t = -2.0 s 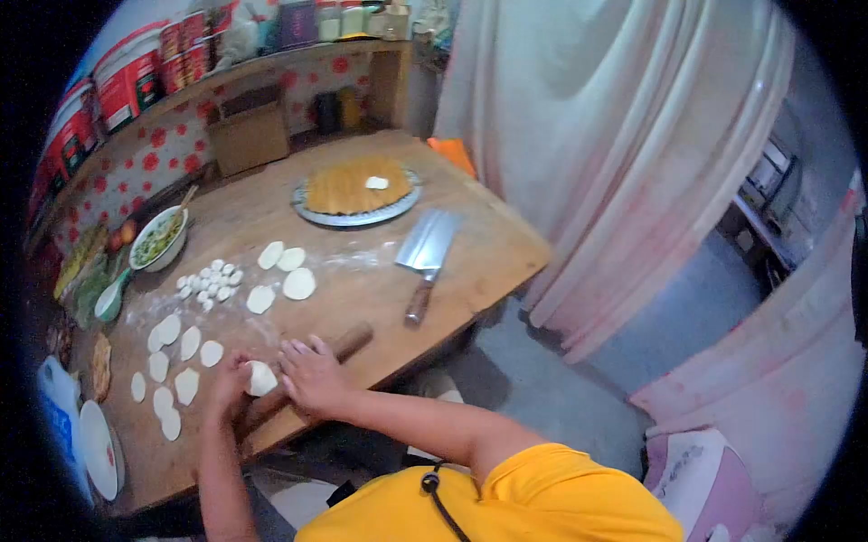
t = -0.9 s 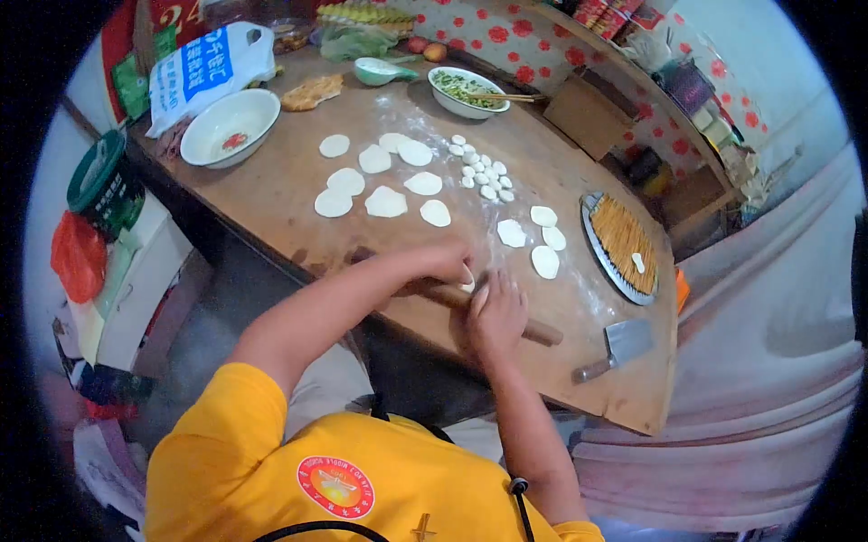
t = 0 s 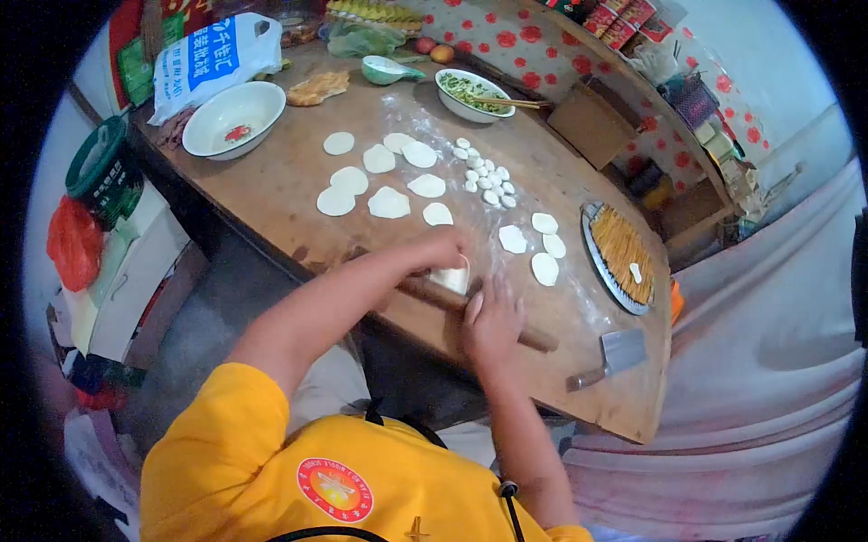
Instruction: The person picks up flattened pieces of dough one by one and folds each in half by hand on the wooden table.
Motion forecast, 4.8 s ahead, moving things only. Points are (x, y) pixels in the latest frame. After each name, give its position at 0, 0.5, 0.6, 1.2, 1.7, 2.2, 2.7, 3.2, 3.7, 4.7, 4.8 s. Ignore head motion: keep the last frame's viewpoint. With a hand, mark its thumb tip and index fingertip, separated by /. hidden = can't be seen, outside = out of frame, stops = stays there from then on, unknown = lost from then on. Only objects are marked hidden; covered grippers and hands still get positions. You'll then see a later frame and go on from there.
wooden rolling pin: (453, 299) (457, 302) (456, 291) (456, 304) (447, 320) (448, 321) (466, 331) (482, 338) stops
large round dough wrapper: (452, 276) (460, 283) (464, 273) (454, 278) (407, 254) (399, 249) (422, 240) (465, 225) stops
small round dough wrapper: (438, 214) (438, 214) (438, 214) (438, 214) (438, 214) (438, 214) (438, 214) (451, 228) (458, 238) stops
irregular flat dough wrapper: (389, 203) (389, 203) (389, 203) (389, 203) (389, 203) (389, 203) (389, 203) (389, 203) (393, 197) (374, 163) (374, 163)
left hand: (458, 265)/(458, 260) (465, 279)/(467, 277) (466, 276)/(466, 272) (456, 273)/(457, 265) (410, 238)/(411, 240) (397, 223)/(405, 196) (401, 253)/(428, 222) (452, 259)/(462, 227) (383, 203)/(389, 178) (445, 217)/(449, 189) (438, 219)/(445, 190)
right hand: (477, 299)/(491, 276) (476, 297)/(490, 279) (480, 283)/(495, 265) (478, 293)/(488, 277) (460, 340)/(477, 313) (458, 338)/(477, 312) (468, 347)/(489, 328) (482, 353)/(501, 334) stops

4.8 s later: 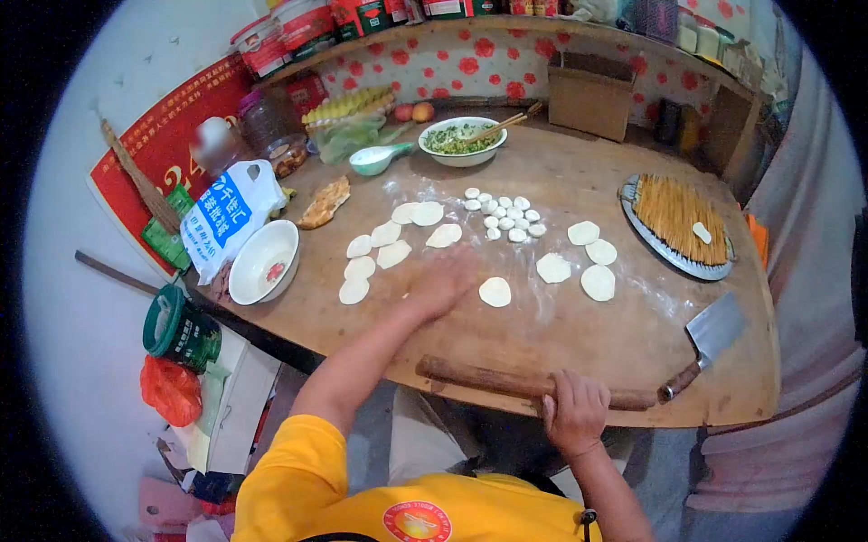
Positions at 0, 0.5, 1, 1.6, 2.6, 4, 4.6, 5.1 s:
wooden rolling pin: (536, 388) (541, 387) (547, 389) (557, 383) (549, 361) (526, 337) stops
white dough piece: hidden hidden hidden (519, 332) (532, 344) hidden (524, 313) (517, 317)
left hand: (470, 280)/(466, 250) (461, 292)/(464, 273) (521, 269)/(522, 240) (513, 336)/(515, 321) (525, 340)/(524, 335) (517, 323)/(519, 320) (515, 322)/(512, 315) (508, 321)/(509, 316)
right hand: (547, 398)/(560, 375) (547, 399)/(562, 376) (551, 399)/(563, 377) (551, 380)/(565, 359) (553, 337)/(562, 315) (541, 309)/(546, 285) (535, 309)/(540, 287) (533, 317)/(540, 295)

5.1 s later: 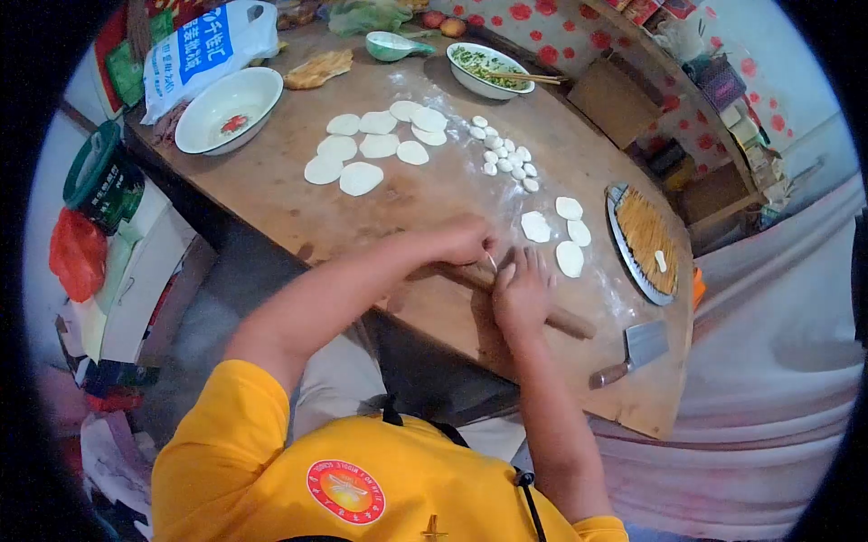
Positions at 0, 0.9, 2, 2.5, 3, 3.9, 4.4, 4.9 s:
wooden rolling pin: (491, 283) (486, 295) (499, 293) (499, 286) (495, 277) (495, 302) (507, 307) (501, 334)
white dough piece: (490, 260) (481, 259) (479, 259) (482, 256) (458, 231) (417, 189) stops
left hand: (483, 261)/(484, 257) (484, 243)/(480, 239) (479, 253)/(482, 250) (478, 251)/(478, 248) (481, 259)/(481, 255) (424, 160)/(428, 143) (491, 190)/(498, 165) (468, 274)/(492, 265)
right hand: (510, 266)/(521, 248) (499, 282)/(511, 259) (501, 271)/(516, 252) (500, 262)/(514, 241) (501, 254)/(512, 237) (486, 298)/(504, 276) (488, 299)/(502, 281) (485, 348)/(506, 330)

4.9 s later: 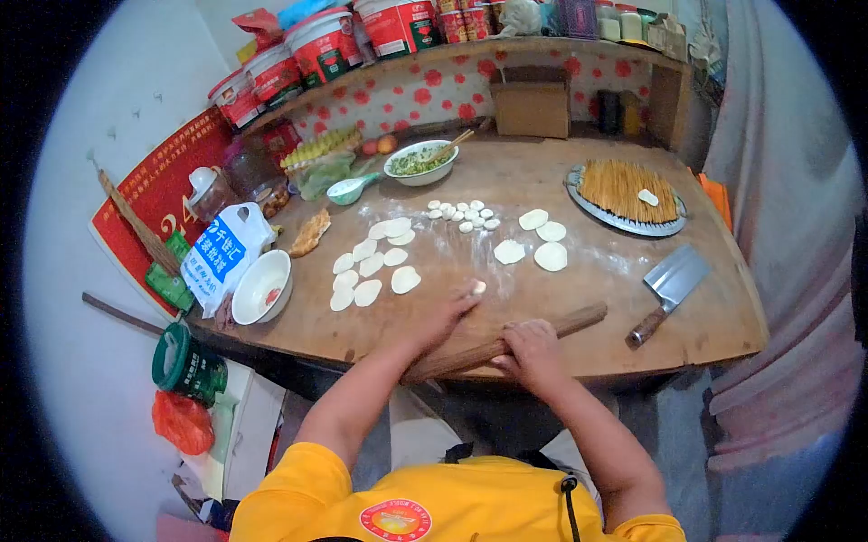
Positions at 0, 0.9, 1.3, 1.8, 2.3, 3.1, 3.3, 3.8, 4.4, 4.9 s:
wooden rolling pin: (505, 346) (530, 344) (523, 332) (520, 326) (512, 327) (511, 316) (510, 329) (508, 318) (505, 314) (502, 320)
white dough piece: (479, 287) (496, 329) (494, 324) (486, 319) (485, 314) (485, 305) (474, 318) (473, 305) stops
left hand: (468, 317)/(482, 300) (494, 330)/(497, 321) (493, 319)/(492, 317) (482, 314)/(480, 315) (485, 321)/(480, 320) (485, 305)/(483, 304) (471, 312)/(475, 310) (472, 302)/(474, 299) (476, 307)/(476, 305) (467, 309)/(469, 307)
right hand: (497, 363)/(506, 340) (513, 362)/(523, 338) (509, 312)/(515, 291) (510, 304)/(515, 288) (508, 311)/(510, 293) (501, 292)/(507, 272) (502, 316)/(506, 295) (497, 298)/(501, 277) (494, 296)/(500, 275) (488, 302)/(492, 285)

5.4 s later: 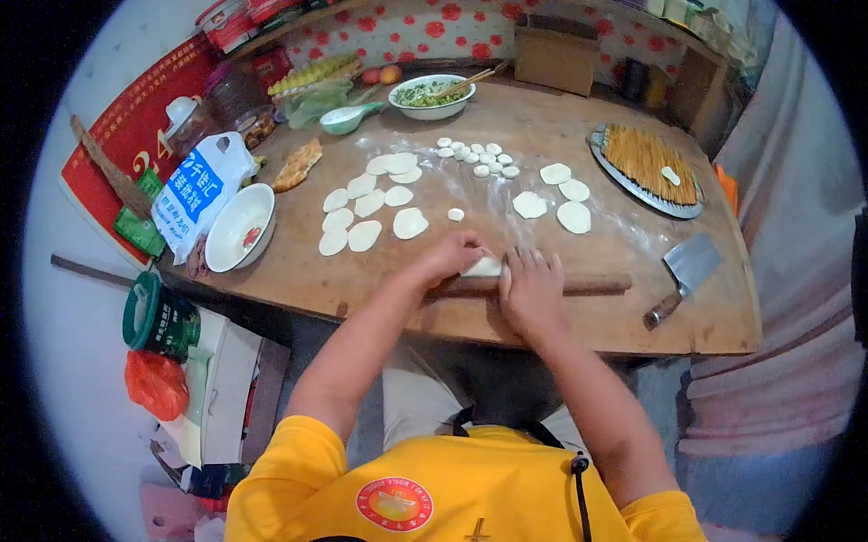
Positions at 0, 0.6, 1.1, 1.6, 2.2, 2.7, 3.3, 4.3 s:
wooden rolling pin: (523, 285) (523, 289) (524, 298) (519, 278) (517, 294) (514, 297) (533, 309) (533, 296)
white dough piece: (483, 267) (474, 265) (482, 263) (489, 260) (475, 261) (409, 257) stops
left hand: (481, 252)/(482, 252) (479, 247)/(479, 248) (479, 238)/(482, 235) (485, 257)/(481, 255) (475, 248)/(473, 245) (420, 215)/(425, 206) (529, 277)/(521, 275) (514, 284)/(509, 257)
right hand: (508, 272)/(514, 252) (508, 277)/(513, 254) (508, 298)/(512, 274) (504, 257)/(510, 237) (502, 291)/(506, 263) (504, 302)/(509, 277) (547, 309)/(557, 297) (550, 263)/(557, 244)

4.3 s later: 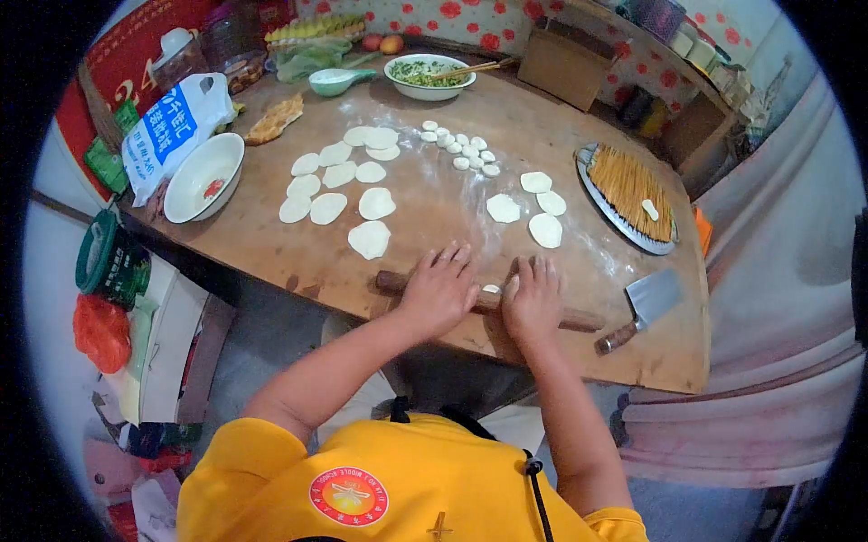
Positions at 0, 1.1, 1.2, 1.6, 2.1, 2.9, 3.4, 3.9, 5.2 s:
wooden rolling pin: (490, 302) (513, 333) (489, 313) (485, 303) (481, 310) (475, 308) (477, 290) (476, 308) (489, 303)
white dough piece: (491, 289) (486, 288) (494, 296) (498, 285) (474, 291) (476, 286) (473, 272) (461, 280) (460, 264)
left hand: (473, 287)/(473, 259) (480, 278)/(486, 272) (485, 286)/(493, 279) (494, 287)/(495, 285) (469, 285)/(478, 283) (469, 286)/(475, 284) (472, 278)/(471, 273) (463, 269)/(463, 267) (464, 252)/(465, 252)
right hand: (513, 272)/(524, 254) (511, 319)/(525, 296) (514, 300)/(527, 280) (511, 284)/(521, 265) (503, 295)/(513, 274) (500, 293)/(509, 272) (498, 274)/(507, 254) (493, 296)/(502, 272) (494, 288)/(504, 264)

